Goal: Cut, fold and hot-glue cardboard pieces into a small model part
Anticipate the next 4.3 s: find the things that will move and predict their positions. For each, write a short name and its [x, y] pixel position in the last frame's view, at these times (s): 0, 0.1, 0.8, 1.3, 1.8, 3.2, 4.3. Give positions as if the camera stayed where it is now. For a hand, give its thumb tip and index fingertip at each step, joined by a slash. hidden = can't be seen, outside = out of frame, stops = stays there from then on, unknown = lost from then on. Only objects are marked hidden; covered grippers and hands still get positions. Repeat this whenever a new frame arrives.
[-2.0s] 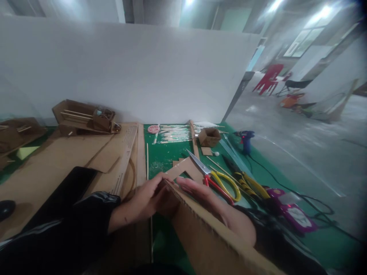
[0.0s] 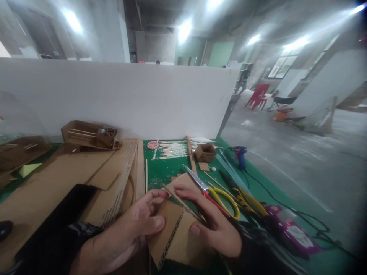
folded cardboard strip: [178, 233] [171, 230] [164, 233] [161, 240] [159, 235] [160, 239] [163, 236]
left hand: [166, 217]/[166, 196] [160, 218]/[160, 195] [144, 223]/[140, 214] [140, 219]/[148, 216] [148, 226]/[154, 223] [148, 229]/[155, 211] [148, 228]/[161, 211]
right hand: [191, 227]/[178, 194] [185, 225]/[176, 195] [167, 270]/[170, 204] [169, 274]/[167, 211] [165, 272]/[166, 212] outside/[168, 212] outside/[169, 210]

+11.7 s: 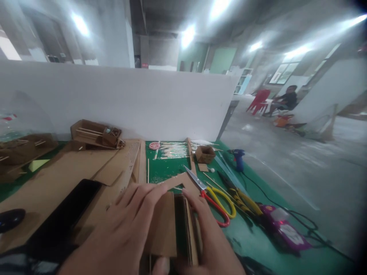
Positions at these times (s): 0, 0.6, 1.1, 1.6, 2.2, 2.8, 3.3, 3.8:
folded cardboard strip: [171, 225] [182, 205] [179, 205] [178, 206] [179, 209] [178, 210] [179, 212] [180, 213]
left hand: [161, 248]/[171, 191] [182, 233]/[192, 176] [184, 234]/[191, 177] [186, 237]/[188, 179] [185, 251]/[186, 177] [167, 217]/[186, 181] [156, 208]/[188, 182] [158, 208]/[189, 183]
right hand: [181, 250]/[182, 193] [169, 220]/[190, 180] [165, 218]/[186, 179] [166, 219]/[186, 180] [166, 221]/[187, 180] [171, 222]/[185, 181] [171, 223]/[184, 181] [173, 225]/[183, 182]

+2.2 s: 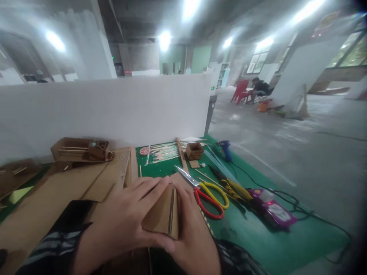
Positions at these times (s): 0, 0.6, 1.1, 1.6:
left hand: [171, 254]/[168, 180] [155, 223]/[168, 184] [143, 216]/[169, 184] [145, 216]/[170, 185]
right hand: [156, 228]/[170, 181] [161, 227]/[169, 183] [161, 228]/[169, 184] [163, 230]/[167, 184]

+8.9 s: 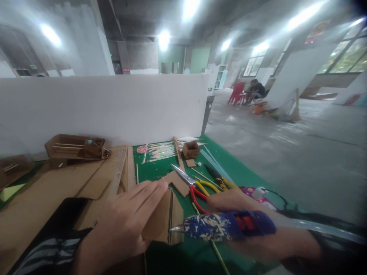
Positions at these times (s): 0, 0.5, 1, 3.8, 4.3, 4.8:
blue hot glue gun: [227, 226] [225, 221] [224, 218] hidden [229, 191] [229, 215]
right hand: [220, 237]/[228, 235] [221, 234]/[228, 229] [226, 226]/[234, 227] unknown

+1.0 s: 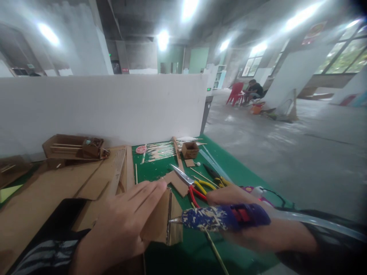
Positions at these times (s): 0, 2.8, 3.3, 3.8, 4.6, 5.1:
blue hot glue gun: [222, 218] hidden [227, 191] [227, 215] [225, 226] [226, 232]

